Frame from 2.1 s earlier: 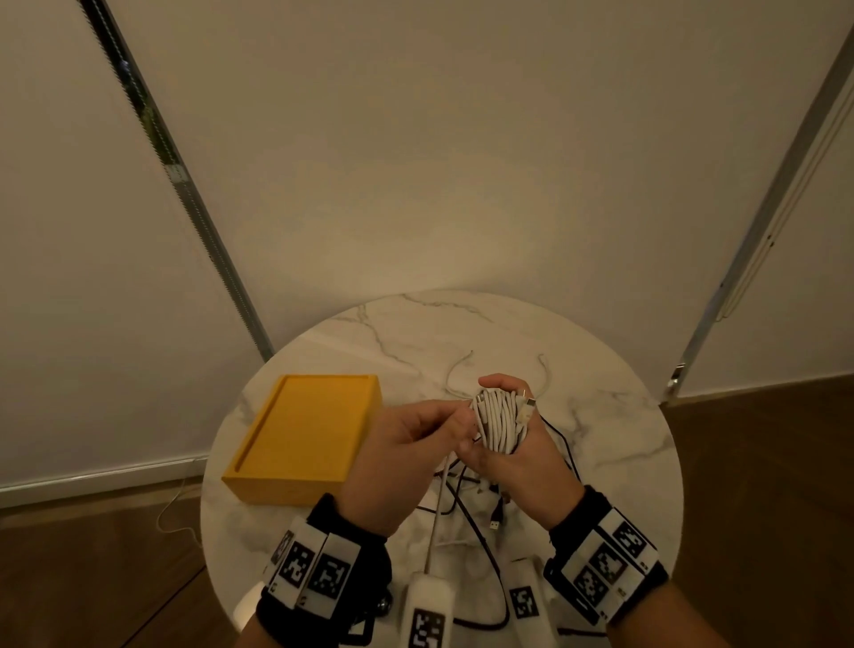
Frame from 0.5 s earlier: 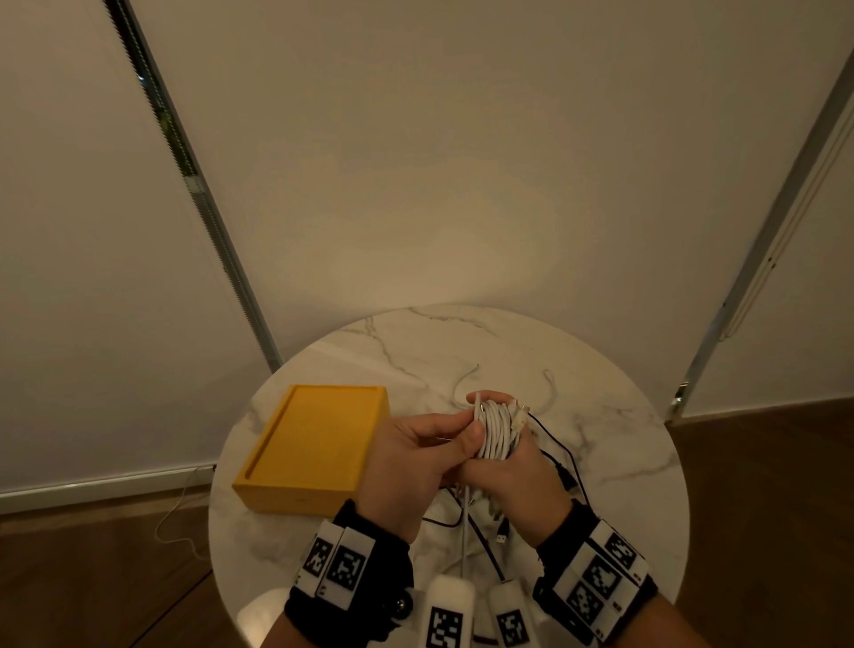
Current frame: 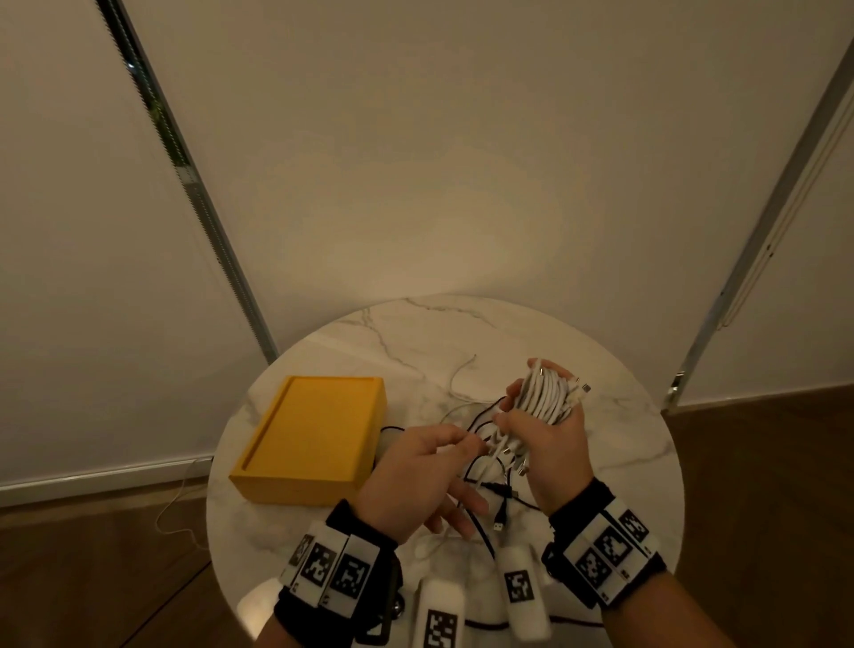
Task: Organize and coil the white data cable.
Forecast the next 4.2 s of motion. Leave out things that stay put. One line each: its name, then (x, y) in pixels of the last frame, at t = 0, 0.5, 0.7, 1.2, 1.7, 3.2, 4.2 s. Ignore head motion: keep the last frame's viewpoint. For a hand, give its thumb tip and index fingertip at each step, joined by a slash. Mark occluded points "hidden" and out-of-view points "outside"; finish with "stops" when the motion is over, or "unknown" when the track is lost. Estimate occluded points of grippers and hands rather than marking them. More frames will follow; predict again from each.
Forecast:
coiled white cable bundle: (540, 408) (531, 416) (514, 428) (515, 430) (516, 435) (502, 422) (498, 431)
left hand: (479, 434)/(492, 451) (484, 444)/(483, 428) (480, 444)/(481, 406) (486, 458)/(478, 406) (489, 464)/(454, 383) (459, 414)/(462, 386) (474, 430)/(466, 401)
right hand: (500, 419)/(522, 368) (503, 430)/(499, 398) (497, 440)/(475, 412) (499, 439)/(477, 406) (507, 450)/(474, 384) (472, 458)/(482, 392) (454, 476)/(466, 393)

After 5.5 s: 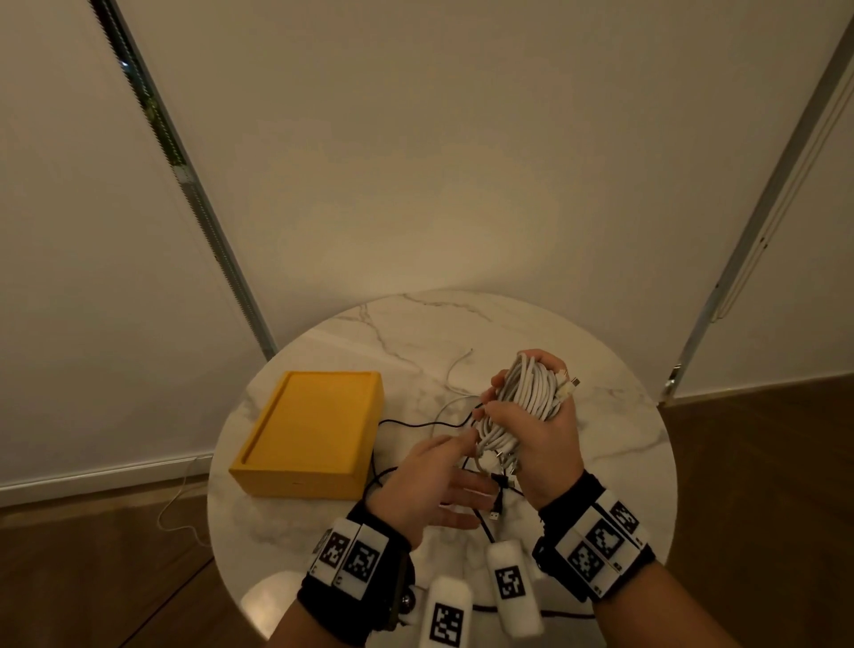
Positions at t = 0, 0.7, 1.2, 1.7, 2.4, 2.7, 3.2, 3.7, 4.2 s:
coiled white cable bundle: (523, 405) (514, 415) (513, 417) (517, 420) (505, 419) (501, 421) (544, 425) (575, 422) (595, 426)
loose white data cable: hidden hidden hidden hidden hidden hidden (462, 398) (462, 398) (462, 422)
left hand: (480, 425)/(488, 455) (481, 417)/(468, 392) (477, 431)/(492, 391) (486, 437)/(503, 426) (513, 464)/(512, 415) (509, 465)/(511, 423) (449, 427)/(455, 420) (468, 447)/(470, 446) (483, 487)/(473, 470)
right hand: (490, 407)/(514, 359) (498, 408)/(480, 396) (494, 403)/(477, 378) (490, 404)/(475, 398) (470, 412)/(487, 377) (467, 421)/(480, 385) (537, 399)/(525, 395) (571, 394)/(569, 376) (593, 395)/(595, 384)

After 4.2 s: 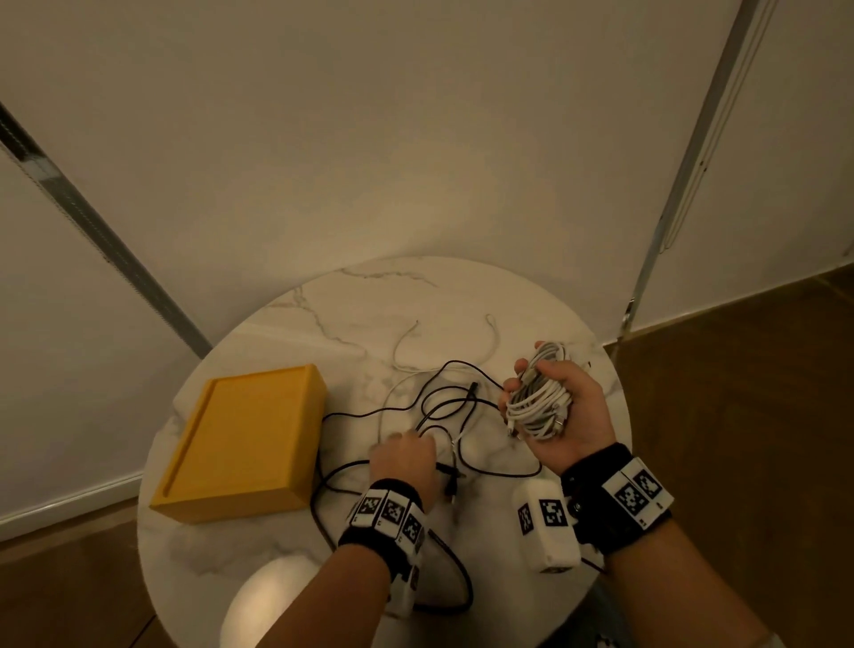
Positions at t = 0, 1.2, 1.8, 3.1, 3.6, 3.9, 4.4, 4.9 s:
coiled white cable bundle: (539, 397) (482, 422) (458, 422) (386, 218) outside outside (369, 211) (380, 364)
loose white data cable: (407, 408) (407, 378) (380, 326) (371, 346) (342, 294) (336, 309) (154, 162) (294, 285)
thin black cable: (454, 421) (417, 399) (366, 403) (407, 437) stops
left hand: (438, 470)/(428, 453) (376, 379)/(386, 381) (327, 292)/(337, 302) (393, 371)/(376, 335) (404, 309)/(403, 290) (386, 335)/(391, 315) (249, 236)/(261, 235) (286, 266)/(304, 268)
right hand: (534, 365)/(537, 351) (463, 409)/(441, 369) (430, 425)/(415, 353) (339, 194)/(325, 192) outside outside (305, 206)/(317, 215) (340, 379)/(338, 312)

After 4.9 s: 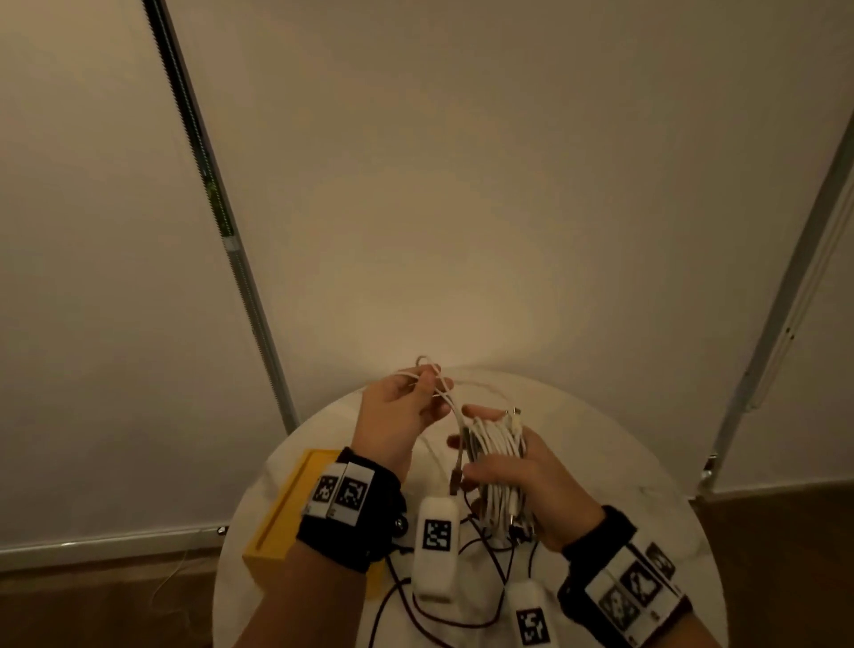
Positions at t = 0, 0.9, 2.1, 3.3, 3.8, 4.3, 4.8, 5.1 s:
coiled white cable bundle: (496, 468) (530, 508) (534, 513) (533, 504) (536, 507) (549, 505) (532, 515) (530, 518)
loose white data cable: (434, 387) (366, 491) (378, 492) (373, 523) (372, 525) (371, 524) (379, 500) (380, 500)
left hand: (431, 372)/(444, 376) (435, 529)/(410, 566) (432, 477)/(458, 479) (501, 500)/(515, 495) (515, 510)/(513, 544) (490, 521)/(498, 542) (490, 522)/(496, 472) (496, 525)/(498, 458)
right hand: (467, 472)/(463, 415) (526, 485)/(489, 468) (505, 505)/(492, 487) (504, 481)/(514, 465) (499, 482)/(512, 467) (526, 487)/(529, 463) (520, 497)/(499, 492) (516, 504)/(487, 484)

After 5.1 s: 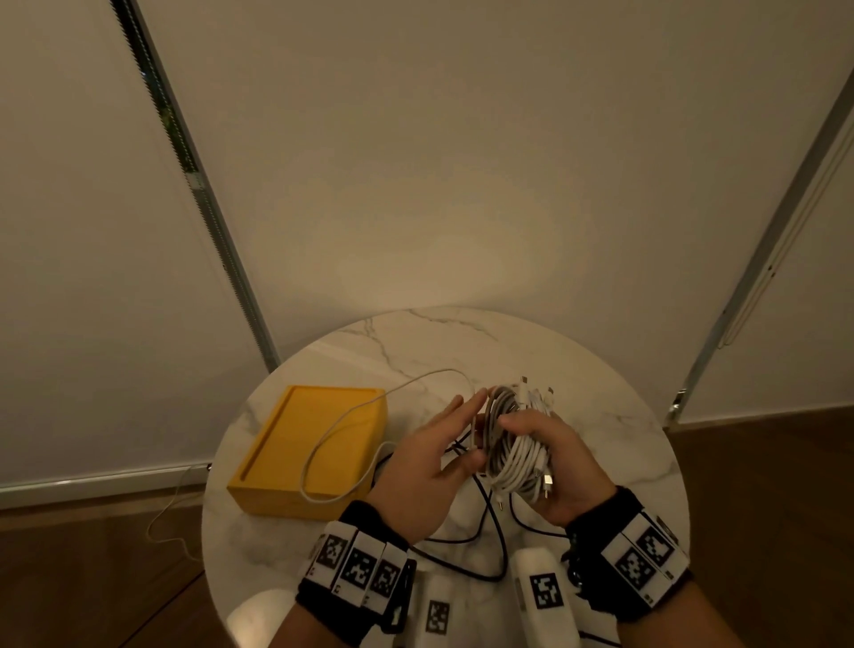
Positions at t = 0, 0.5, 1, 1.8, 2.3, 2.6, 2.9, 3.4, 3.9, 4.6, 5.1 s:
coiled white cable bundle: (516, 441) (505, 453) (512, 458) (511, 431) (521, 428) (521, 427) (523, 425) (531, 424) (535, 428) (550, 420) (527, 437)
loose white data cable: (363, 428) (364, 428) (377, 421) (468, 450) (467, 497) (466, 504) (466, 518) (476, 522) (486, 526) (486, 497) (471, 440)
left hand: (481, 449)/(485, 386) (492, 470)/(472, 377) (440, 446)/(432, 423) (468, 407)/(490, 398) (491, 423)/(502, 392) (492, 425)/(511, 404) (502, 424)/(516, 399) (509, 421)/(530, 422) (505, 447)/(521, 435) (491, 436)/(504, 492) (487, 440)/(494, 392)
right hand: (503, 427)/(473, 411) (480, 444)/(463, 409) (479, 463)/(468, 411) (478, 426)/(492, 394) (490, 405)/(498, 388) (493, 406)/(501, 387) (492, 402)/(501, 386) (503, 397)/(505, 387) (506, 398)/(509, 383) (526, 405)/(534, 367) (507, 413)/(495, 409)

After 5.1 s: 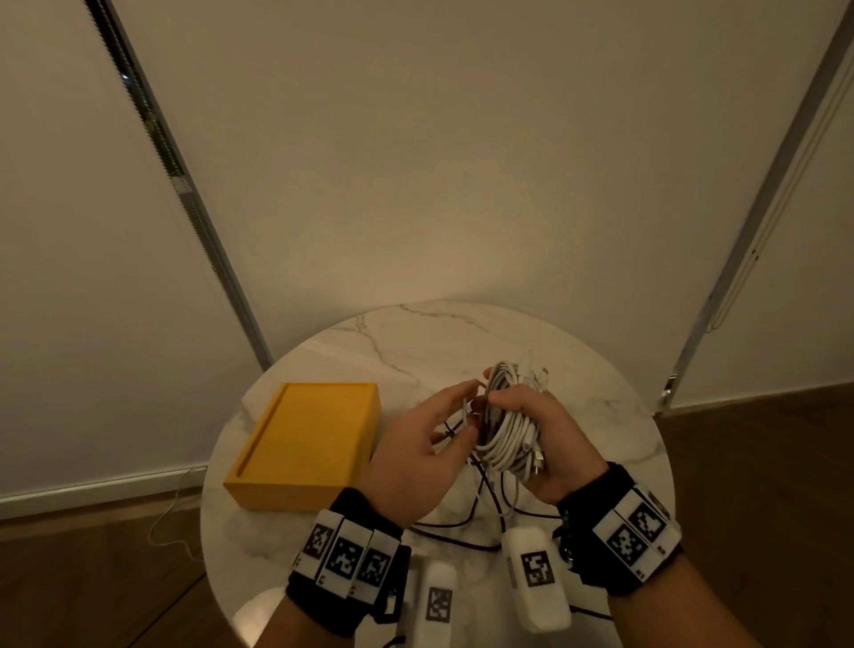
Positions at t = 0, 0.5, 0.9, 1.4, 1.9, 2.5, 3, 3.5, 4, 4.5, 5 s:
coiled white cable bundle: (510, 420) (508, 425) (508, 425) (513, 430) (522, 439) (506, 423) (508, 406) (500, 410) (525, 404) (512, 420) (498, 432)
loose white data cable: (456, 425) hidden hidden hidden hidden (448, 386) (450, 407) (453, 428) (456, 451) (448, 419) hidden
left hand: (472, 425)/(478, 378) (481, 441)/(485, 375) (489, 445)/(463, 365) (489, 459)/(475, 396) (487, 470)/(484, 399) (424, 387)/(437, 383) (474, 409)/(492, 377) (476, 432)/(482, 389) (455, 422)/(471, 450) (472, 436)/(462, 365) (487, 463)/(473, 357)
right hand: (489, 397)/(479, 394) (491, 404)/(461, 397) (494, 410)/(461, 388) (503, 408)/(465, 367) (508, 405)/(454, 369) (471, 417)/(476, 374) (467, 394)/(491, 370) (452, 422)/(475, 371) (502, 399)/(507, 369) (496, 407)/(473, 396) (476, 426)/(456, 383)

